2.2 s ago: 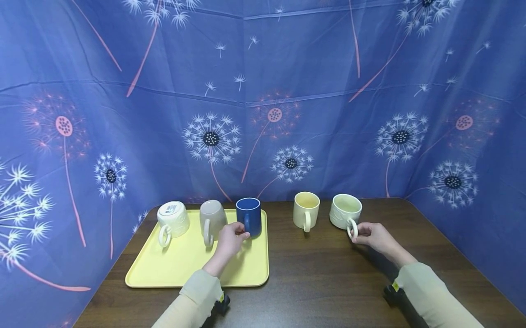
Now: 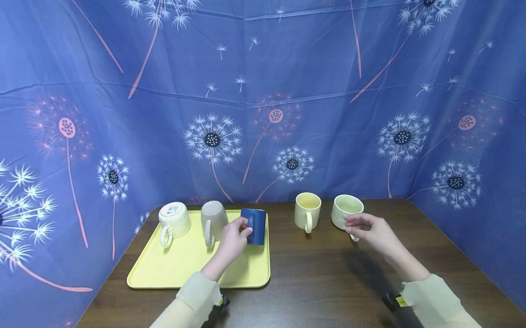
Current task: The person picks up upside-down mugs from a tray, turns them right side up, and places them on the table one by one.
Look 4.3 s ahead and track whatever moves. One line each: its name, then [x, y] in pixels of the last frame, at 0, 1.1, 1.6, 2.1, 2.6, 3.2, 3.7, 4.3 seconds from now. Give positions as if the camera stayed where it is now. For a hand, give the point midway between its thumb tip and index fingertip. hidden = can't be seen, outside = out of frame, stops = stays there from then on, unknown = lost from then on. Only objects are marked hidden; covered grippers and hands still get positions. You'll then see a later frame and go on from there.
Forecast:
dark blue mug: [253, 227] [262, 233] [271, 243] [280, 250] [287, 258] [294, 269] [297, 275] [301, 270]
left hand: [255, 230] [261, 234] [268, 243] [278, 249] [286, 255] [293, 260] [295, 265] [294, 257]
right hand: [353, 226] [331, 227] [315, 234] [303, 240] [298, 243] [299, 250] [303, 255] [309, 251]

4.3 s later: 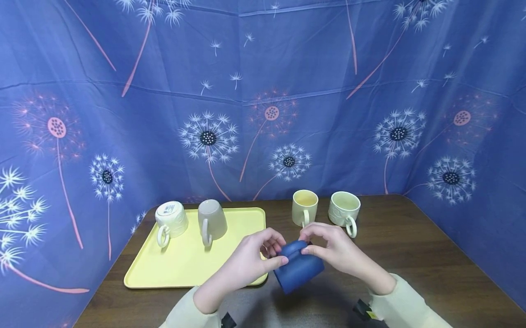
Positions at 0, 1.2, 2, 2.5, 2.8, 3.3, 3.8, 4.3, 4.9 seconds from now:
dark blue mug: [298, 268] [299, 259] [294, 262] [290, 270] [289, 273] [292, 276] [295, 279] [297, 277] [302, 263]
left hand: [291, 255] [293, 247] [297, 247] [299, 254] [299, 255] [302, 259] [305, 263] [308, 260] [288, 238]
right hand: [306, 249] [312, 243] [312, 247] [313, 258] [313, 264] [311, 267] [315, 271] [318, 270] [327, 261]

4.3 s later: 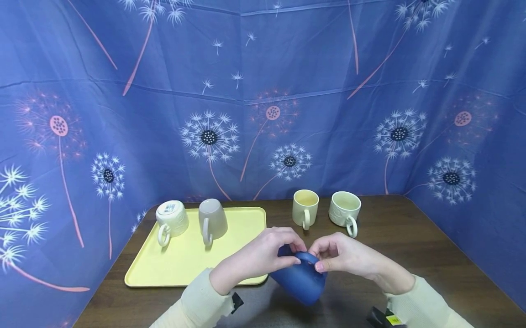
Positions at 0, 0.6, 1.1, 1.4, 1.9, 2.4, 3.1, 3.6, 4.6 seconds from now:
dark blue mug: [298, 276] [303, 263] [310, 244] [317, 234] [336, 222] [361, 210] [380, 204] [386, 203] [379, 205]
left hand: [309, 260] [290, 237] [267, 229] [254, 227] [236, 232] [222, 233] [210, 234] [209, 237] [210, 244]
right hand: [319, 270] [329, 261] [340, 247] [349, 241] [367, 233] [391, 225] [408, 220] [411, 218] [397, 216]

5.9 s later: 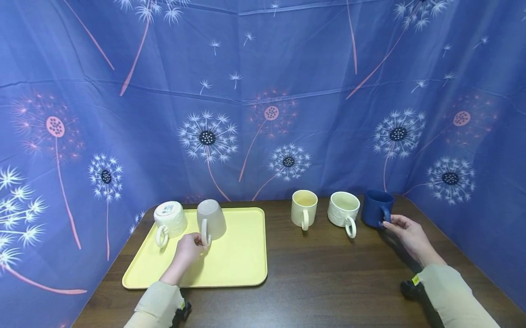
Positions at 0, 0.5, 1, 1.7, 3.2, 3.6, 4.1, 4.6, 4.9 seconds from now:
gray mug: [211, 220] [212, 220] [213, 221] [213, 221] [226, 218] [237, 219] [252, 225] [264, 236] [271, 240]
left hand: [207, 250] [210, 249] [212, 246] [213, 238] [225, 228] [234, 230] [248, 237] [260, 247] [265, 252]
right hand: [391, 223] [393, 229] [394, 230] [399, 226] [351, 215] [336, 217] [318, 225] [305, 232] [299, 235]

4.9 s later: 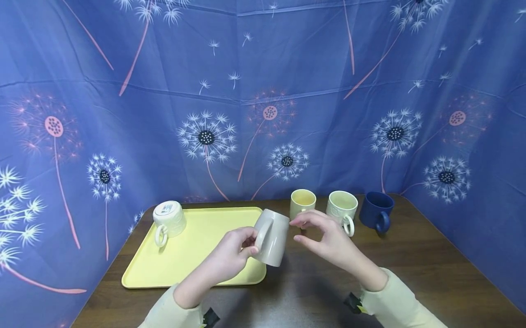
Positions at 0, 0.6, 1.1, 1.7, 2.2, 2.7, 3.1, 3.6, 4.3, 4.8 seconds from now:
gray mug: [270, 238] [283, 250] [288, 263] [293, 269] [295, 271] [299, 268] [297, 260] [296, 261] [289, 262] [284, 264]
left hand: [264, 251] [276, 262] [281, 269] [284, 270] [286, 263] [292, 255] [292, 246] stops
right hand: [298, 233] [293, 240] [292, 250] [299, 256] [301, 254] [307, 251] [309, 247] [308, 247] [305, 249] [302, 254]

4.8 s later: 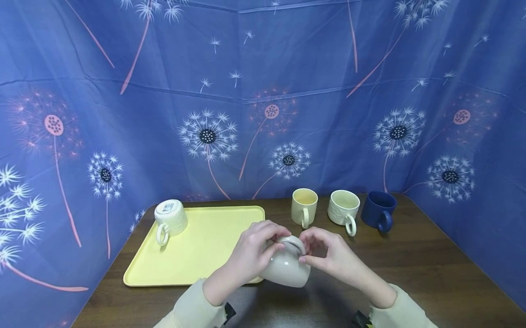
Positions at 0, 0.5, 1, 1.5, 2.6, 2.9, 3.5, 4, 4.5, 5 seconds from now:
gray mug: [286, 264] [282, 270] [281, 275] [283, 273] [289, 254] [296, 244] [304, 237] [308, 238] [311, 239] [310, 241]
left hand: [293, 243] [295, 251] [298, 255] [297, 251] [270, 232] [251, 230] [216, 228] [191, 228] [172, 230] [161, 230]
right hand: [304, 254] [302, 258] [301, 265] [302, 264] [314, 262] [320, 258] [326, 255] stops

